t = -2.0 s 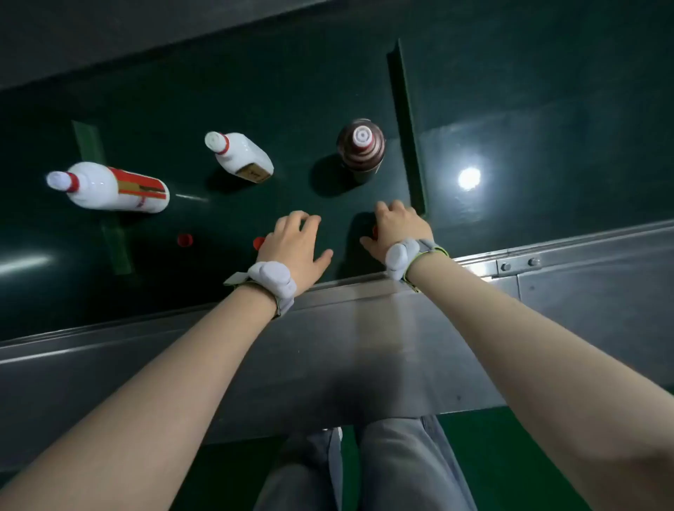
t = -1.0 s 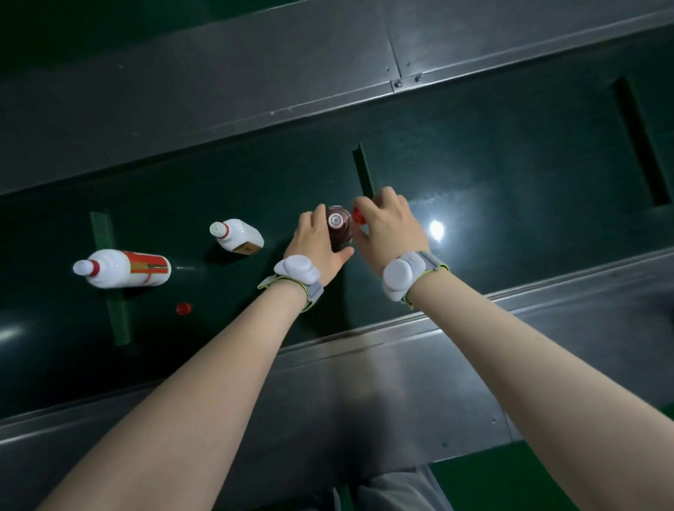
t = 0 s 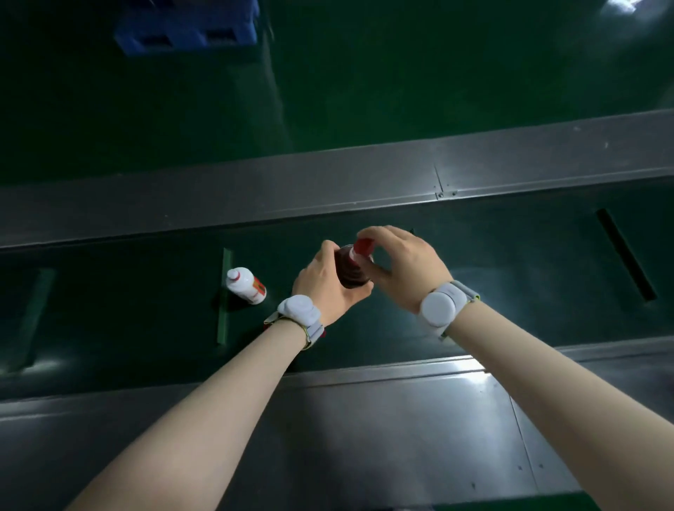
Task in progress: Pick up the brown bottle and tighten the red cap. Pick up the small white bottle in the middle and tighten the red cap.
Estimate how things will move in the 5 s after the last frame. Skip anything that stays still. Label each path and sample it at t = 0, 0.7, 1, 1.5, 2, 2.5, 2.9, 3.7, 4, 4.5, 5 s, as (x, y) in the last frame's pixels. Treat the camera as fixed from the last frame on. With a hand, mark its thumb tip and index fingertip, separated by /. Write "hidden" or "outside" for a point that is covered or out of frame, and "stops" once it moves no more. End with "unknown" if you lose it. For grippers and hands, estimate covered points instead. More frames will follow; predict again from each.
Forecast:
brown bottle: (350, 269) (301, 296) (293, 293) (278, 289) (319, 288) (362, 266) (374, 283) (385, 286) (387, 284) stops
red cap: (362, 247) (284, 307) (264, 298) (251, 294) (321, 279) (360, 271) (381, 267) hidden hidden (390, 271) (390, 271)
left hand: (373, 283)/(341, 260) (304, 355)/(262, 305) (286, 362)/(242, 299) (270, 356)/(232, 290) (330, 338)/(289, 275) (389, 293)/(344, 254) (375, 295)/(355, 261) (315, 304)/(304, 295) (309, 305)/(299, 296) (294, 319)/(289, 309) (286, 331)/(281, 319)
right hand: (359, 254)/(361, 237) (289, 316)/(266, 299) (256, 323)/(254, 295) (261, 305)/(231, 292) (294, 263)/(342, 285) (369, 236)/(387, 253) (376, 267)/(395, 277) (392, 275)/(396, 269) (359, 280)/(367, 273) (310, 316)/(319, 310) (317, 329)/(323, 321)

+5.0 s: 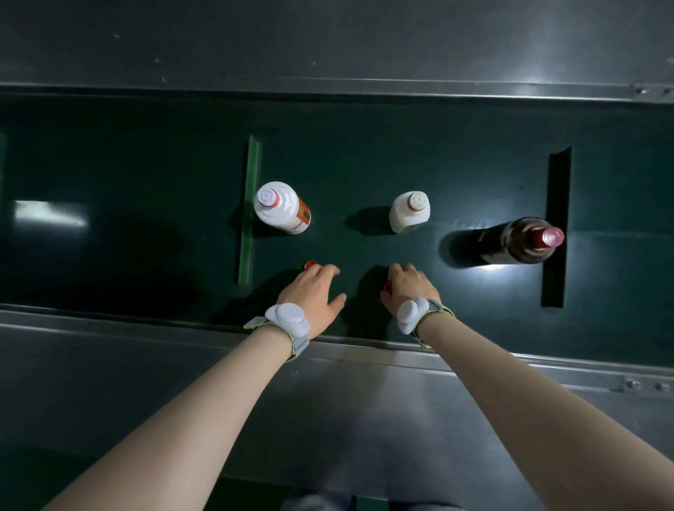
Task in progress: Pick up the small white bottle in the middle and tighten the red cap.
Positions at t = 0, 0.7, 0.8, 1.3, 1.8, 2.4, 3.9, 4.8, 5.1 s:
small white bottle: (410, 212) (416, 207) (417, 208) (432, 252) (432, 259) (449, 273) (454, 276) (410, 234) (403, 215)
red cap: (388, 287) (500, 234) (505, 238) (482, 241) (507, 255) (617, 248) (517, 242) (423, 215) (412, 207)
left hand: (343, 293)/(335, 270) (430, 223)/(411, 184) (429, 225)/(416, 199) (456, 275)/(448, 235) (455, 295)/(432, 241) (496, 324)/(462, 251) (471, 303)/(450, 254) (329, 263)/(319, 253) (313, 256)/(301, 250)
right hand: (385, 290)/(394, 278) (489, 231)/(494, 225) (495, 233)/(498, 232) (475, 263)/(502, 250) (522, 261)/(472, 219) (555, 194)/outside (489, 224)/(522, 284) (423, 220)/(447, 236) (418, 214)/(434, 217)

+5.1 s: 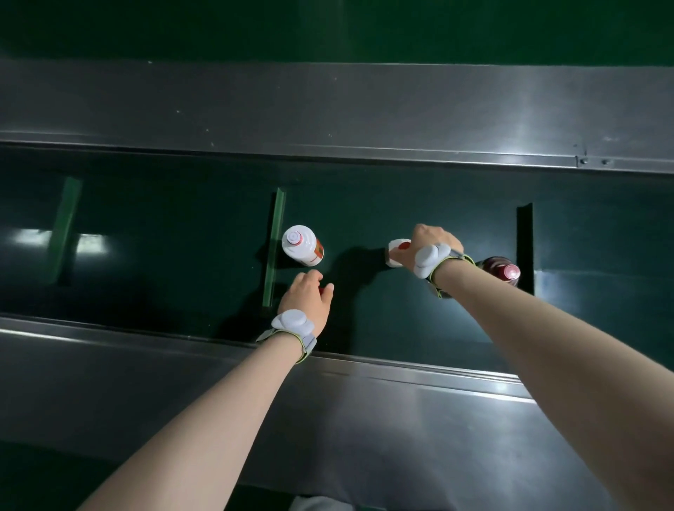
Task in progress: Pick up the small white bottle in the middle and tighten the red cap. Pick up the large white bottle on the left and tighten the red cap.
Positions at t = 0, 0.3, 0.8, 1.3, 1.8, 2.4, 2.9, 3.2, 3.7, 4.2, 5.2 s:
large white bottle with red label: (302, 245) (302, 245) (302, 245) (302, 245) (302, 245) (302, 245) (305, 243) (307, 259) (296, 298) (261, 396) (287, 416)
red cap: (325, 295) (325, 295) (330, 296) (334, 297) (339, 298) (327, 258) (346, 270) (321, 266) (288, 292) (237, 397) hidden
left hand: (328, 283)/(318, 278) (326, 297)/(313, 292) (329, 296)/(319, 287) (326, 298)/(325, 293) (342, 302)/(334, 295) (320, 268)/(302, 257) (317, 260)/(294, 234) (318, 277)/(292, 256) (298, 321)/(281, 292) (285, 415)/(234, 359) (323, 427)/(254, 375)
right hand: (409, 252)/(420, 255) (398, 252)/(418, 255) (369, 285)/(391, 305) (369, 293)/(381, 305) (365, 298)/(373, 320) (322, 246)/(327, 263) (337, 275)/(345, 270) (311, 269)/(318, 265) (278, 295)/(280, 279) (179, 397)/(270, 379) (278, 353)/(348, 379)

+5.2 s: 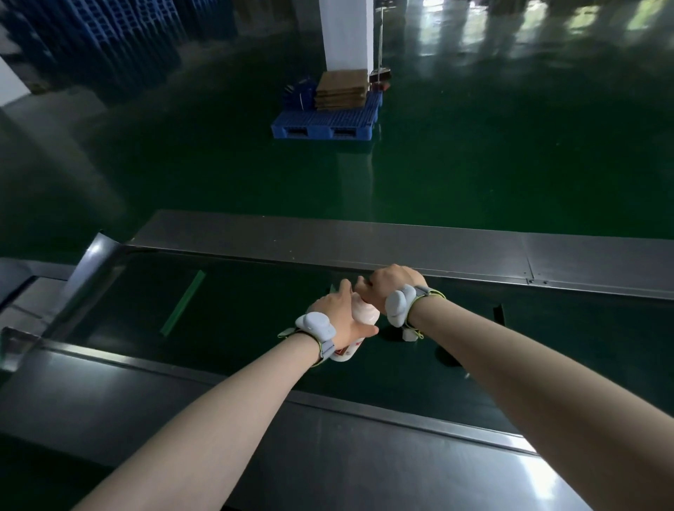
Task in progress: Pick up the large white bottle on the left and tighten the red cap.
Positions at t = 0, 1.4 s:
right hand: (363, 277)/(384, 296) (413, 309)/(418, 332)

